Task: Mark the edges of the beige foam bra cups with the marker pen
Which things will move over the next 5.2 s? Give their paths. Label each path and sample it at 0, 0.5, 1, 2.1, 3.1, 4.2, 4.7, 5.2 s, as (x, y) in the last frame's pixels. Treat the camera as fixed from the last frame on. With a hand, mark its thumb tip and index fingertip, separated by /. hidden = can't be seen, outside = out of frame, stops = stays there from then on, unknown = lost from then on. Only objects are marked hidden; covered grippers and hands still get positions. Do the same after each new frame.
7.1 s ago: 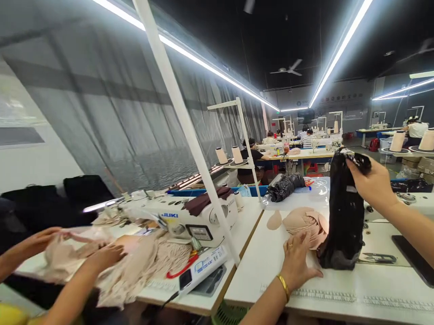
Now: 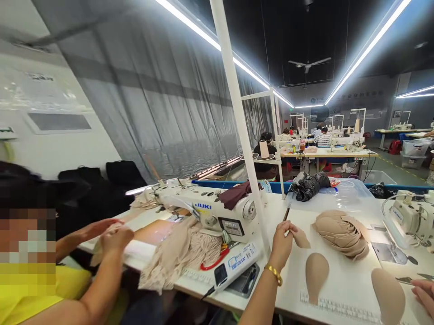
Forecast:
beige foam bra cup: (300, 237) (310, 273) (311, 263) (311, 263) hidden hidden hidden hidden
beige foam bra cup: hidden hidden hidden (360, 229) (407, 294) (390, 293) stops
beige foam bra cup: hidden hidden hidden hidden hidden (373, 254) (323, 263) (318, 268)
left hand: (294, 231)/(296, 231) (314, 261)/(316, 252) (345, 262)/(346, 252) (332, 263)/(338, 264) (306, 271)/(299, 281) (386, 293)/(379, 290) (324, 270)/(324, 258) (313, 283)/(306, 254)

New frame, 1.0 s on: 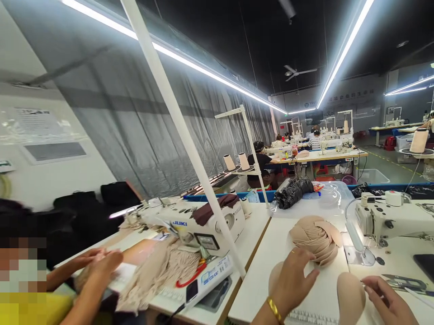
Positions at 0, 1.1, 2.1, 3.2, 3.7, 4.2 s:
beige foam bra cup: hidden (334, 236) (369, 302) (354, 302) stops
beige foam bra cup: hidden hidden hidden (344, 262) (285, 277) (289, 281)
left hand: (313, 273)/(314, 263) (303, 275)/(308, 276) (270, 287)/(266, 298) (346, 304)/(345, 300) (281, 286)/(287, 272) (280, 299)/(278, 268)
right hand: (366, 288)/(361, 287) (342, 260)/(336, 258) (376, 307)/(375, 312) (356, 275)/(353, 275) (340, 261)/(337, 255) unknown

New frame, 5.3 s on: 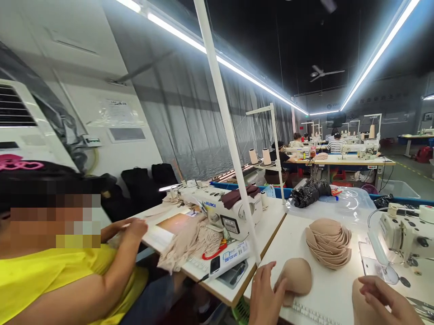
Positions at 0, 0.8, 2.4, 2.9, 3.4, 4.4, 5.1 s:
beige foam bra cup: hidden hidden (349, 266) (296, 272) stops
left hand: (284, 277)/(280, 267) (315, 255)/(319, 262) (329, 266)/(331, 270) (281, 268)/(279, 261) (304, 253)/(310, 248) (298, 242)/(305, 232) (303, 251)/(305, 254)

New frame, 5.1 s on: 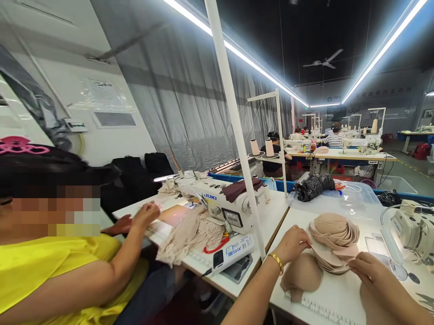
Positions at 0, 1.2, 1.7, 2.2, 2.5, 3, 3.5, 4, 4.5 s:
beige foam bra cup: hidden (377, 303) (390, 299) hidden hidden hidden hidden hidden hidden
beige foam bra cup: hidden (336, 263) (348, 271) (357, 283) (354, 284) (311, 273) (311, 270) stops
beige foam bra cup: hidden hidden hidden outside outside (396, 297) (394, 305) stops
left hand: (310, 247)/(312, 250) (331, 292)/(334, 273) (338, 284)/(344, 289) (347, 288)/(349, 278) (341, 287)/(341, 280) (297, 261)/(292, 245) (346, 259)/(348, 262) (367, 276)/(364, 269) (324, 247)/(330, 248)
right hand: (353, 266)/(347, 272) (411, 301)/(406, 308) (431, 320)/(429, 324) (383, 309)/(367, 288) (377, 303)/(359, 283) (412, 306)/(406, 294) unknown

